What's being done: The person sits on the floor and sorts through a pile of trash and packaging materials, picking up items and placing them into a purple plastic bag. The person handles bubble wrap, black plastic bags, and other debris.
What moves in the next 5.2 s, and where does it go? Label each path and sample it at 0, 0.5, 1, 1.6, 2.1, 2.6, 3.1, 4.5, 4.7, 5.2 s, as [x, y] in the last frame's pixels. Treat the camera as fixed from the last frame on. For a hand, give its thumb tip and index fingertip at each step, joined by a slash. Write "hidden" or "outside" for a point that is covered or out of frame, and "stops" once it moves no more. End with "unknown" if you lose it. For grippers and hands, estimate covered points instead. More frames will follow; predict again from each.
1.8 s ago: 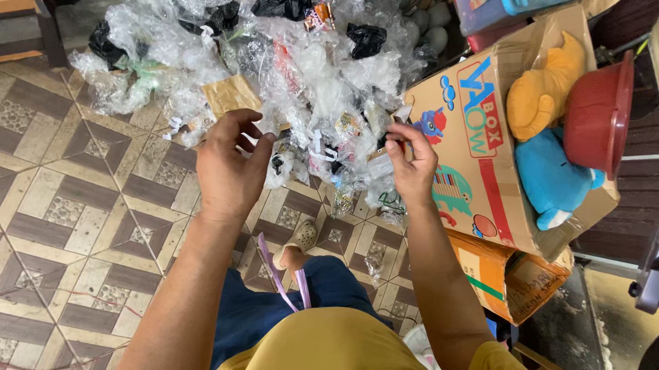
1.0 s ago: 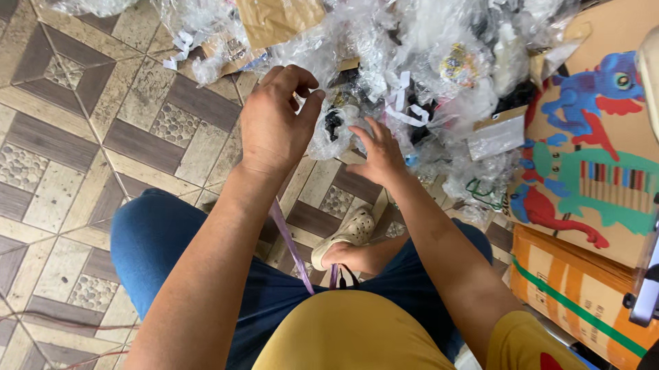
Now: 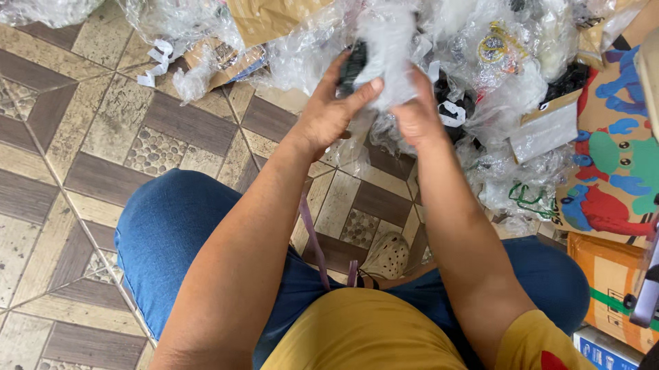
small black bag bunched with bubble wrap: [375, 62] [319, 50] [327, 45] [328, 41] [338, 112] [401, 121] [434, 114] [464, 104] [477, 113] [406, 72]
crumpled clear plastic bag: hidden [328, 134] [328, 134] [349, 144] [440, 145] [560, 147] [620, 123] outside outside outside
left hand: [372, 82]/[341, 49] [305, 64]/[276, 35] [311, 61]/[284, 32] [324, 55]/[290, 20] [365, 131]/[333, 82] [475, 159]/[482, 96] [566, 172]/[590, 111] [639, 168]/outside outside [612, 211]/outside
right hand: [382, 100]/[388, 66] [364, 162]/[327, 135] [359, 171]/[345, 151] [353, 150]/[352, 127] [446, 139]/[457, 116] [538, 140]/[599, 87] [596, 123]/[612, 88] outside outside outside

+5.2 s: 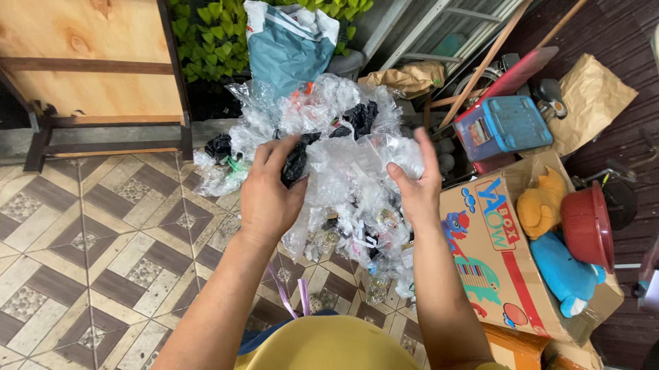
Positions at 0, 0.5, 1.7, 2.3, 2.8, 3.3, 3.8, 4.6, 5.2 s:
small black bag bunched with bubble wrap: [307, 166] [234, 152] [1, 95] outside outside outside outside hidden hidden
crumpled clear plastic bag: [389, 157] [378, 146] [241, 74] [142, 30] outside outside outside outside outside
left hand: [307, 180]/[291, 135] [243, 150]/[220, 130] [6, 86]/outside outside outside outside unknown
right hand: [392, 164]/[417, 135] [390, 142]/[429, 107] [263, 70]/[309, 25] [166, 17]/outside outside outside outside outside unknown

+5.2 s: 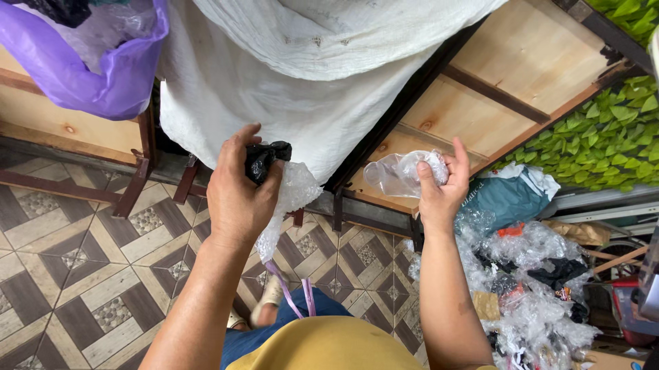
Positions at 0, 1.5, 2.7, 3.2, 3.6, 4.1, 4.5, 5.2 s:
small black bag bunched with bubble wrap: [278, 173] [26, 132] [187, 23] outside hidden hidden hidden hidden
crumpled clear plastic bag: [404, 173] outside hidden [113, 24] hidden hidden hidden hidden
open purple plastic bag: [88, 57] outside outside outside outside outside outside outside
left hand: [278, 163]/[256, 126] [111, 89]/[124, 85] outside outside/[51, 5] [77, 4]/[79, 15] outside/[65, 1] [106, 7]/outside [109, 50]/[118, 33]
right hand: [419, 161]/[455, 141] outside [174, 49]/[192, 6] outside [125, 42]/[125, 25] [119, 28]/[118, 33] [142, 8]/outside [185, 41]/[186, 35]

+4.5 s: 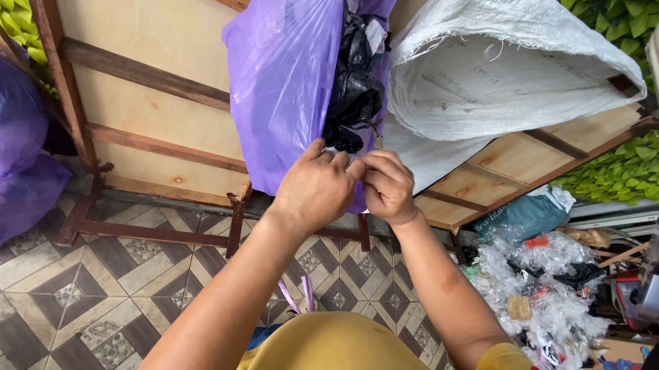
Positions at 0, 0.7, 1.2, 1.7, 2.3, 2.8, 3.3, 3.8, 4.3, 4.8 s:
open purple plastic bag: [304, 98] [313, 99] [309, 111] [347, 118] [372, 181] hidden hidden hidden hidden hidden
left hand: [342, 177]/[343, 165] [365, 226]/[377, 215] [376, 215]/[386, 205] [443, 231]/[459, 202] [478, 286]/[492, 274] [524, 346]/[530, 339] [552, 317]/[555, 311] [572, 317]/[576, 312] outside/[613, 365] outside
right hand: [365, 173]/[364, 166] [349, 162]/[345, 153] [398, 179]/[396, 173] [460, 242]/[463, 212] [515, 341]/[514, 324] outside outside outside outside outside

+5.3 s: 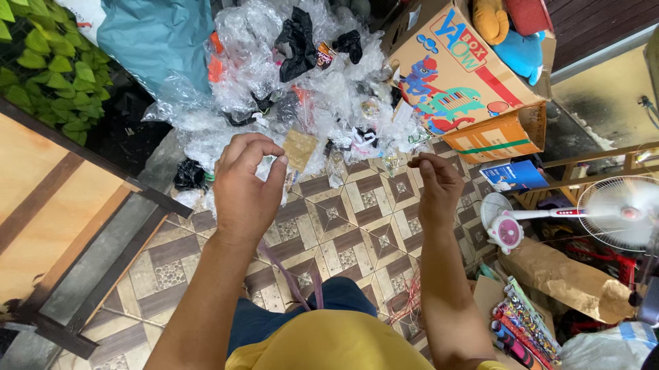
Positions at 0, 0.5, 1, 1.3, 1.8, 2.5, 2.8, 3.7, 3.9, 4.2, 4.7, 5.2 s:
large crumpled black plastic bag: [297, 44] [297, 44] [297, 44] [297, 44] [297, 44] [297, 44] [309, 42] [342, 27] [334, 60] [341, 46] [381, 52] [332, 71]
left hand: [284, 161]/[276, 152] [352, 101]/[347, 97] [373, 81]/[368, 73] [361, 49]/[353, 38] [358, 7]/outside outside outside [335, 8]/[316, 23] [355, 5]/[342, 13] [357, 7]/outside [411, 18]/outside [358, 44]/[348, 34]
right hand: [424, 163]/[424, 154] [452, 99]/[451, 89] [465, 62]/[466, 50] [466, 42]/[468, 31] [448, 11]/[448, 1] [380, 7]/outside [333, 24]/[329, 9] outside [377, 31]/[363, 19] [391, 36]/outside [414, 20]/outside [366, 92]/[353, 53]

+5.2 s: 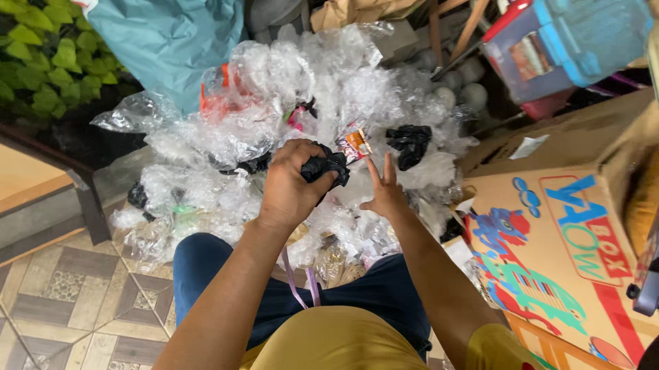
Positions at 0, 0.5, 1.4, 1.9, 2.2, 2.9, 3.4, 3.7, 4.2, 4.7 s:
large crumpled black plastic bag: [325, 168] [299, 185] [346, 237] [352, 218] [433, 268] [409, 282] outside outside outside outside
orange snack wrapper with clear plastic: [355, 144] [360, 169] [395, 221] [442, 294] outside outside outside outside outside outside
left hand: [334, 176]/[323, 157] [307, 188]/[296, 175] [348, 240]/[363, 192] [360, 210]/[356, 171] [420, 250]/[414, 205] [405, 278]/[387, 246] [264, 329]/[233, 317] outside/[98, 342] outside outside
right hand: [361, 210]/[367, 158] [372, 192]/[368, 181] [379, 209]/[378, 175] [408, 193]/[404, 183] [440, 212]/[434, 207] [405, 250]/[404, 227] [415, 246]/[414, 213] [401, 246]/[423, 196] [378, 254]/[406, 218] [389, 226]/[387, 182]

